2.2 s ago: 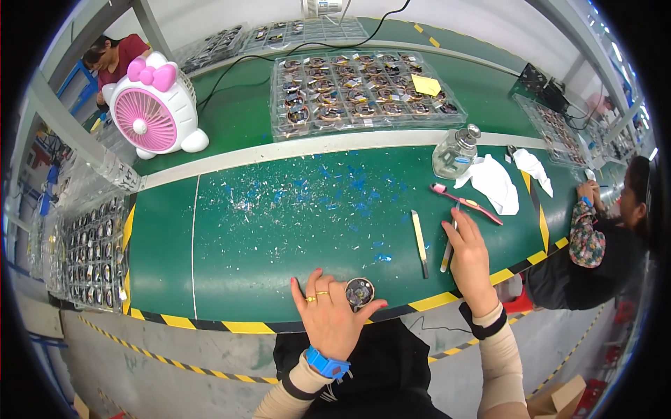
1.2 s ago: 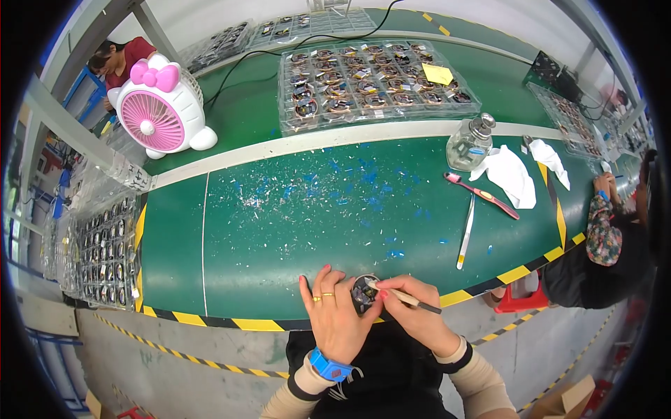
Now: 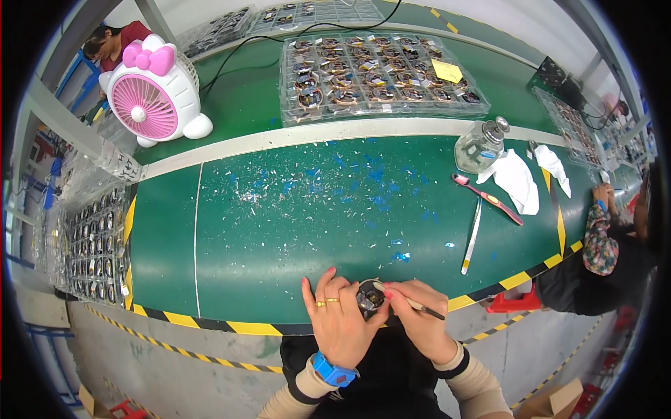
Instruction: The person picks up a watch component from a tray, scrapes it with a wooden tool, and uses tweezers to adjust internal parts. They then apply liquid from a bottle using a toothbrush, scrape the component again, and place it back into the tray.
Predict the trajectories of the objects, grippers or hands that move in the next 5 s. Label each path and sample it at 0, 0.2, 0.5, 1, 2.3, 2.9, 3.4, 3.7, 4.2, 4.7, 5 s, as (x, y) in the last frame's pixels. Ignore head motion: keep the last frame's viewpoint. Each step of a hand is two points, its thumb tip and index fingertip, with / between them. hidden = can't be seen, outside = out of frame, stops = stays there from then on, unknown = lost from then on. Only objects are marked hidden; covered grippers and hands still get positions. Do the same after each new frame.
round watch component: (370, 296) (369, 294) (378, 289) (381, 288) (376, 286) (374, 285) (373, 286) (374, 286) (375, 286) (384, 291) (382, 291)
left hand: (378, 300)/(356, 285) (377, 299)/(354, 285) (373, 317)/(354, 278) (377, 307)/(380, 268) (373, 301)/(374, 270) stops
right hand: (387, 296)/(387, 284) (383, 297)/(385, 285) (387, 291)/(390, 281) (385, 291)/(392, 289) (379, 298)/(390, 295) (380, 295)/(391, 295) (379, 300)/(389, 298) (379, 300)/(391, 298) (380, 300)/(391, 298) (394, 291)/(401, 285) (397, 288)/(404, 283)

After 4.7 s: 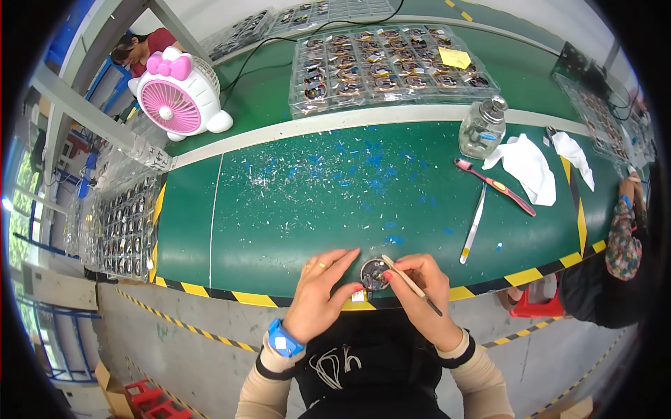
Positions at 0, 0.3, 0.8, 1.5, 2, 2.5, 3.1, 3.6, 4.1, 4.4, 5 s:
round watch component: (375, 274) (375, 275) (381, 268) (352, 260) (353, 276) (354, 272) (353, 270) (352, 269) (349, 276) stops
wooden scraper with black end: (412, 285) (417, 285) (421, 289) (437, 301) (390, 285) (380, 287) (380, 287) (377, 285) (400, 278) (382, 284) (378, 282)
left hand: (361, 296)/(357, 254) (380, 292)/(356, 245) (373, 294)/(380, 247) (361, 281)/(358, 237) (357, 290)/(348, 252) (356, 286)/(348, 252) (354, 284)/(347, 250) (353, 285)/(347, 250) (351, 296)/(345, 245) stops
right hand: (386, 275)/(394, 270) (390, 273)/(398, 268) (394, 276)/(404, 271) (412, 286)/(421, 281) (357, 277)/(364, 274) (352, 279)/(359, 277) (350, 280)/(359, 278) (352, 278)/(359, 276) (368, 267)/(377, 266) (351, 277)/(359, 275) (349, 278)/(358, 276)

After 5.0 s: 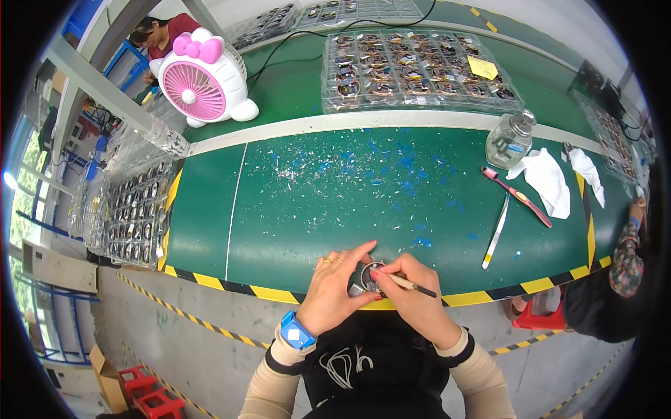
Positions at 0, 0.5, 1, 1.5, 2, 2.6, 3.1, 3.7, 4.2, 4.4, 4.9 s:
wooden scraper with black end: (404, 283) (408, 285) (405, 289) (411, 290) (407, 293) (407, 295) (404, 298) (420, 289) (474, 286) (432, 284) (420, 286)
left hand: (375, 296)/(372, 242) (375, 292)/(373, 244) (381, 286)/(376, 253) (383, 286)/(377, 251) unknown
right hand: (375, 277)/(384, 276) (379, 276)/(387, 276) (376, 277)/(386, 276) (383, 277)/(391, 276) (381, 278)/(391, 277) (380, 280)/(390, 279) (375, 285)/(385, 283) (387, 278)/(396, 276) (444, 271)/(451, 264) (402, 279)/(408, 272) (391, 279)/(398, 272)

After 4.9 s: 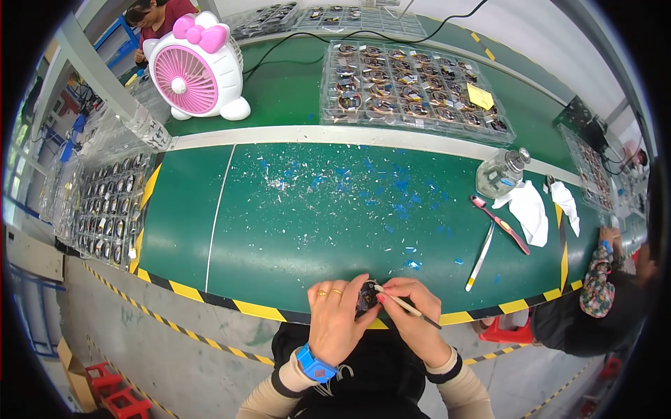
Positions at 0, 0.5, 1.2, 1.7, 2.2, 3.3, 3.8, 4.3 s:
wooden scraper with black end: (407, 306) (404, 306) (400, 313) (402, 313) (402, 313) (383, 328) (383, 329) (390, 317)
right hand: (378, 298)/(386, 292) (376, 298)/(383, 290) (374, 302)/(383, 295) (375, 302)/(383, 295) (375, 302)/(384, 295) (372, 320)/(369, 302) (370, 322)/(370, 302) (373, 308)/(375, 295)

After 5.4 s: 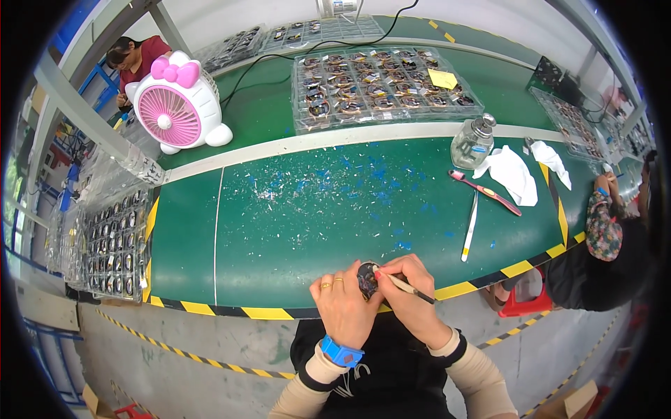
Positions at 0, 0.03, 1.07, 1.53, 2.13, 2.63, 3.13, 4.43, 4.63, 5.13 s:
round watch component: (368, 279) (368, 278) (363, 275) (364, 276) (370, 276) (373, 278) (383, 254) (374, 274) (377, 274) (374, 265)
wooden scraper with black end: (404, 285) (405, 284) (484, 217) stops
pink toothbrush: (485, 192) (485, 192) (485, 183) (517, 155) (420, 242) (413, 237) (427, 232) (424, 245) (426, 234) (431, 246)
left hand: (379, 284)/(356, 261) (379, 284)/(357, 261) (375, 282)/(352, 261) (375, 284)/(354, 262) (384, 285)/(361, 260) (386, 289)/(364, 262) (389, 285)/(365, 255) (381, 291)/(363, 248) stops
right hand: (379, 275)/(384, 272) (383, 274)/(388, 270) (472, 175)/(467, 165) (499, 137)/(501, 139) (389, 263)/(401, 258) (389, 269)/(401, 262) (396, 255)/(409, 251) (395, 270)/(409, 263) (393, 262)/(411, 256) (394, 265)/(413, 262)

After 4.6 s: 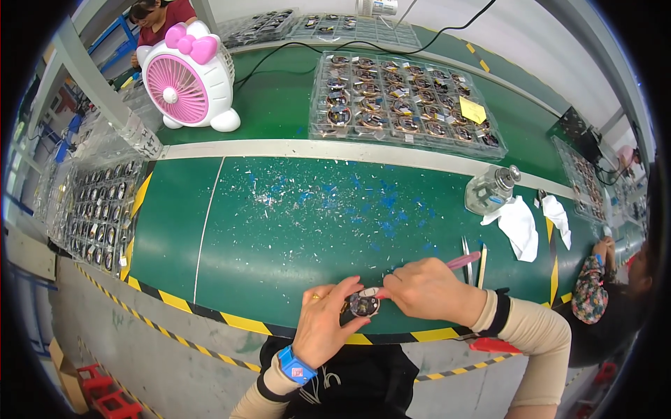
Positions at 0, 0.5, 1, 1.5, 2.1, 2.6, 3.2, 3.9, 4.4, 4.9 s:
pink toothbrush: (421, 274) (424, 288) (420, 286) (420, 276) (428, 272) (427, 285) (440, 258) (427, 277) (431, 266) (427, 276)
right hand: (382, 295)/(401, 292) (382, 297)/(402, 299) (386, 301)/(400, 298) (387, 302)/(401, 297) (391, 301)/(409, 294) (395, 294)/(412, 289) (395, 290)/(413, 287) (390, 304)/(407, 301) (397, 297)/(414, 291) (393, 302)/(408, 299)

